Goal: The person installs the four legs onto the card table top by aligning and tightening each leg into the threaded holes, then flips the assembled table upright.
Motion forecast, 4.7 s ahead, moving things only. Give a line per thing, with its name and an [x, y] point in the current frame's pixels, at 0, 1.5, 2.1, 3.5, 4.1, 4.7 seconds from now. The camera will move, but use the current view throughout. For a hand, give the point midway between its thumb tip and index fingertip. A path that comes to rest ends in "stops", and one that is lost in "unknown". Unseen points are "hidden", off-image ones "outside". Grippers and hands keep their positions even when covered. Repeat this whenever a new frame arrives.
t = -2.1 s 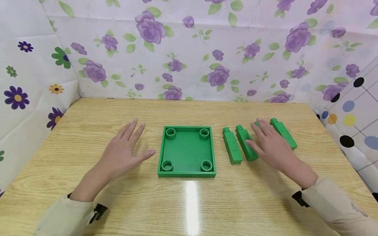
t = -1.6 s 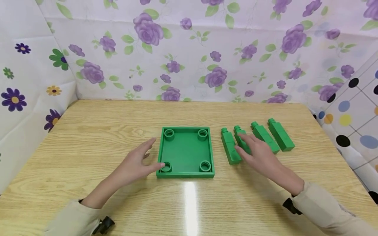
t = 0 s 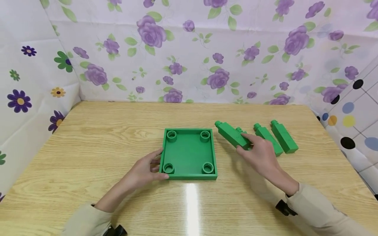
green table leg: [233, 136] [202, 110] [176, 116] [170, 123] stops
right hand: [236, 139] [204, 95] [172, 101] [167, 112] [165, 114] [166, 117]

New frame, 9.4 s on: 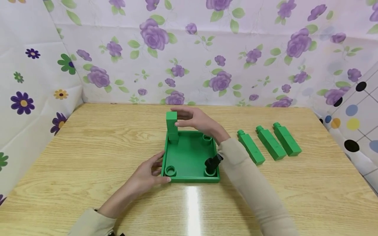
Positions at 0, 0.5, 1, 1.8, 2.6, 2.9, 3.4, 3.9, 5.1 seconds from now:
right hand: [171, 116] [168, 117] [167, 121] [165, 117] [167, 118] [167, 119] [169, 120] [169, 120] [182, 122]

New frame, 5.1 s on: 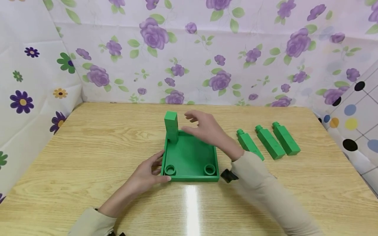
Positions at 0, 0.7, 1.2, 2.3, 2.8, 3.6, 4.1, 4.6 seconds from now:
green table leg: [250, 145] [250, 145] [250, 145] [248, 147] [239, 141] [238, 123] [217, 119] [209, 126]
right hand: [182, 121] [234, 137] [247, 145] [247, 154] [242, 147] [241, 113] [218, 106] [207, 115]

